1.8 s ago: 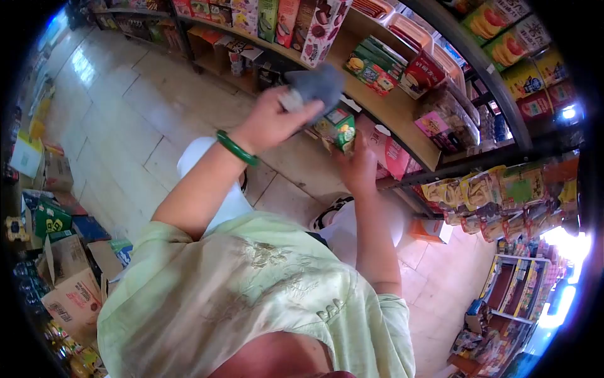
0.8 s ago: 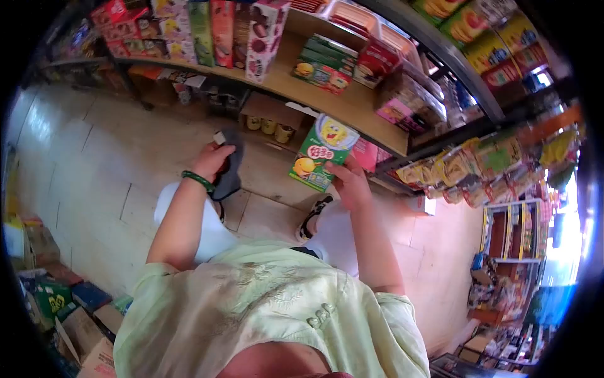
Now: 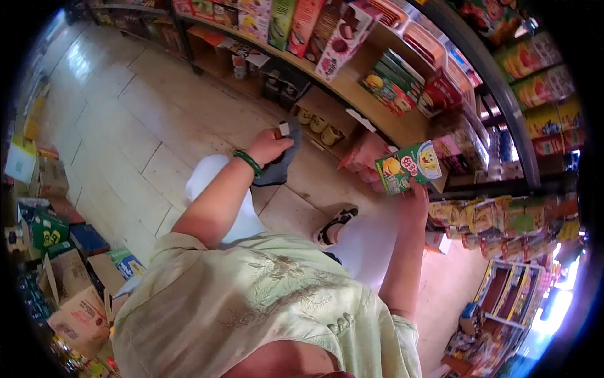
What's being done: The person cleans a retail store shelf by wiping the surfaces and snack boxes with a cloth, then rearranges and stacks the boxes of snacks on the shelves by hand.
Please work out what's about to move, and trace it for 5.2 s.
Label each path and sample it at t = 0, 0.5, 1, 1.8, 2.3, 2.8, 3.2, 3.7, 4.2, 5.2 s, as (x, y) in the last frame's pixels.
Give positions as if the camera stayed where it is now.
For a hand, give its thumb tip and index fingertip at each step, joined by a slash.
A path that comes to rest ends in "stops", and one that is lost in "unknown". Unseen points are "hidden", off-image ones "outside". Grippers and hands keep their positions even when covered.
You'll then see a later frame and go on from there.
gray and red cleaning cloth: (281, 157) (278, 159) (281, 161) (285, 162) (281, 165) (272, 166) (266, 169) (265, 172) (272, 165) (273, 168)
green cartoon snack box: (409, 167) (390, 129) (399, 131) (435, 136) stops
left hand: (291, 141)/(289, 140) (289, 142)/(285, 143) (293, 146)/(290, 144) (299, 149)/(295, 145) (294, 149)/(290, 148) (289, 146)/(285, 145) (283, 148)/(276, 149) (285, 149)/(274, 151) (282, 148)/(278, 148) (286, 150)/(283, 146)
right hand: (413, 180)/(414, 170) (395, 146)/(404, 134) (399, 146)/(407, 137) (430, 150)/(444, 143) (424, 165)/(435, 161) outside outside outside outside (337, 358)/(284, 353)

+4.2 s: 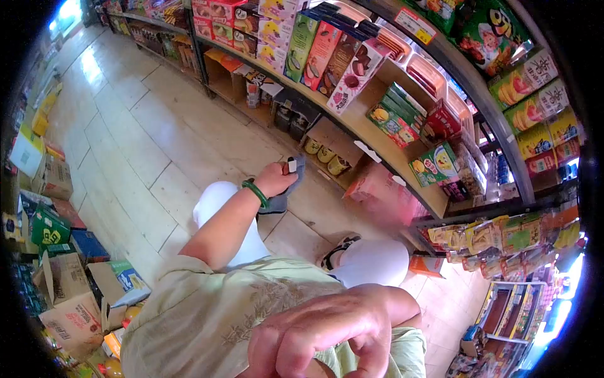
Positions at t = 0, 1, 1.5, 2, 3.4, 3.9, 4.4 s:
gray and red cleaning cloth: (283, 191) (284, 194) (284, 193) (285, 193) (305, 136) (299, 121) (334, 146)
pink and white chocolate snack box: (355, 77) (355, 77) (355, 77) (355, 77) (358, 75) (356, 151) (333, 186)
left hand: (294, 176)/(290, 176) (298, 178)/(294, 174) (300, 179)/(295, 176) (299, 179)/(297, 176) (305, 114)/(302, 126) (291, 98)/(297, 99) (329, 162)/(341, 147)
right hand: outside (366, 343)/(323, 340) (330, 351)/(267, 341) (315, 351)/(251, 338) (343, 92)/(361, 85) (343, 169)/(359, 154) (327, 207)/(341, 188)

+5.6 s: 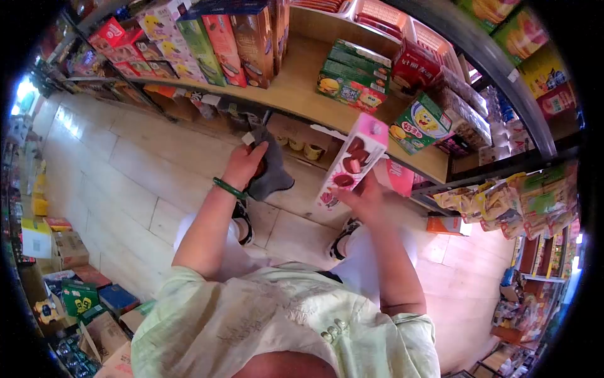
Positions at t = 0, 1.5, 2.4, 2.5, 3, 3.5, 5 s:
gray and red cleaning cloth: (268, 168) (213, 159) (314, 89) (305, 102) (313, 71) (312, 65) (309, 78)
pink and white chocolate snack box: (354, 161) (270, 156) (310, 155) (314, 150) (329, 155) (355, 127) (384, 112)
stack of dark green snack boxes: (355, 76) (355, 76) (355, 76) (355, 76) (350, 75) (352, 75) (370, 67)
left hand: (265, 145)/(265, 154) (202, 143)/(199, 145) (303, 78)/(298, 62) (298, 84)/(297, 70) (310, 50)/(308, 41) (310, 48)/(313, 43) (297, 45)/(296, 34)
right hand: (334, 192)/(350, 158) (274, 170)/(284, 153) (295, 181)/(302, 152) (299, 182)/(305, 157) (324, 190)/(323, 163) (329, 169)/(339, 137) (356, 130)/(367, 113)

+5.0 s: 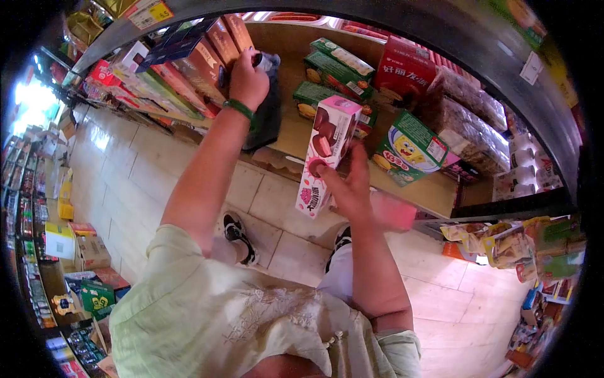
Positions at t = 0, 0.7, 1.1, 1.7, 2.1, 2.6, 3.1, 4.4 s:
gray and red cleaning cloth: (264, 109) (281, 120) (281, 120) (281, 120) (281, 120) (281, 120) (281, 120) (286, 54)
pink and white chocolate snack box: (327, 151) (333, 151) (328, 154) (292, 168) (285, 178) (281, 179) (278, 184) (281, 196)
stack of dark green snack boxes: (336, 83) (339, 80) (340, 86) (346, 98) (339, 92) (345, 93) (336, 88) (337, 94)
left hand: (264, 68)/(262, 55) (310, 24)/(317, 32) (318, 54)/(306, 52) (360, 118)/(376, 91) (355, 129)/(380, 107) (331, 118)/(337, 51) (312, 110)/(301, 57) (285, 65)/(288, 64)
right hand: (319, 166)/(337, 142) (322, 170)/(344, 146) (322, 167)/(345, 147) (302, 202)/(309, 166) (301, 208)/(308, 177) (300, 211)/(304, 176) (296, 214)/(301, 183) (302, 222)/(298, 189)

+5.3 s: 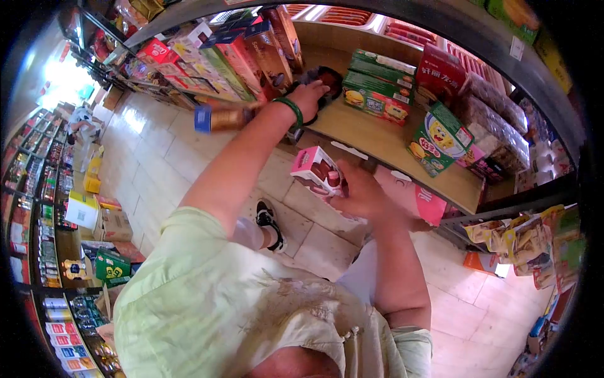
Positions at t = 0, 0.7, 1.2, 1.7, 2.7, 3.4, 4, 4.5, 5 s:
gray and red cleaning cloth: (323, 85) (310, 100) (310, 100) (310, 100) (310, 100) (310, 100) (310, 100) (310, 100) (323, 86)
pink and white chocolate snack box: (319, 174) (320, 176) (314, 179) (309, 180) (327, 191) (330, 195) (340, 195) (325, 199) (357, 200)
brown and blue biscuit box: (225, 118) (225, 118) (283, 184) (277, 184) (251, 225) (291, 207) (303, 212) (282, 201) (308, 197)
left hand: (309, 104)/(327, 88) (284, 176)/(290, 178) (286, 198)/(281, 201) (279, 193)/(272, 197) (239, 222)/(250, 169) (311, 144)/(297, 116) (332, 121)/(324, 101) (294, 107)/(286, 101) (309, 100)/(315, 89)
right hand: (333, 201)/(338, 165) (322, 195)/(325, 167) (322, 201)/(323, 176) (313, 198)/(319, 174) (339, 173)/(314, 164) (326, 198)/(310, 181) (346, 182)/(319, 167) (335, 217)/(306, 189) (362, 232)/(337, 198)

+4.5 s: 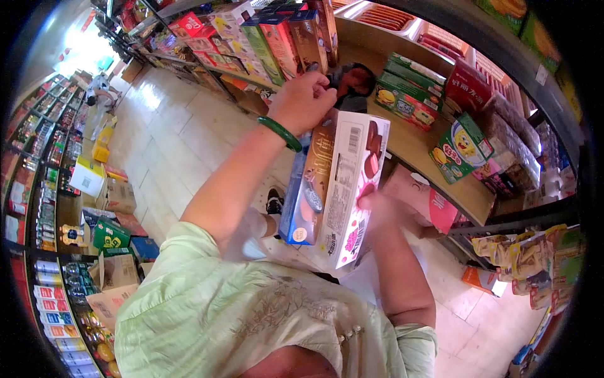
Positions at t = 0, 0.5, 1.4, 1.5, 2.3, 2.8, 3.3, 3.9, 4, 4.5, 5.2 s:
gray and red cleaning cloth: (353, 85) (358, 81) (354, 50) (354, 49) (362, 82) (351, 106) (284, 164) (266, 184) (271, 191) (278, 202) (260, 194)
pink and white chocolate snack box: (353, 187) (382, 193) (398, 188) (400, 190) (375, 182) (401, 155) (368, 157) (340, 152) (342, 153) (337, 162) (327, 142)
brown and blue biscuit box: (310, 184) (337, 185) (356, 174) (358, 175) (335, 175) (365, 147) (329, 153) (305, 149) (312, 151) (308, 149) (284, 140)
left hand: (334, 95)/(325, 89) (345, 92)/(351, 83) (362, 68)/(358, 61) (363, 69)/(358, 62) (356, 101)/(363, 91) (337, 124)/(350, 115) (281, 139)/(295, 141) (292, 157)/(302, 155) (298, 169)/(308, 165) (305, 186)/(313, 170) (282, 172)/(288, 159)
right hand: (361, 205)/(335, 176) (383, 225)/(363, 189) (407, 237)/(392, 190) (408, 238)/(394, 192) (379, 216)/(363, 169) (403, 172)/(394, 134) (369, 171)/(358, 140) (338, 169)/(334, 138) (336, 169)/(333, 142) (327, 172)/(333, 155) (328, 137)/(340, 123)

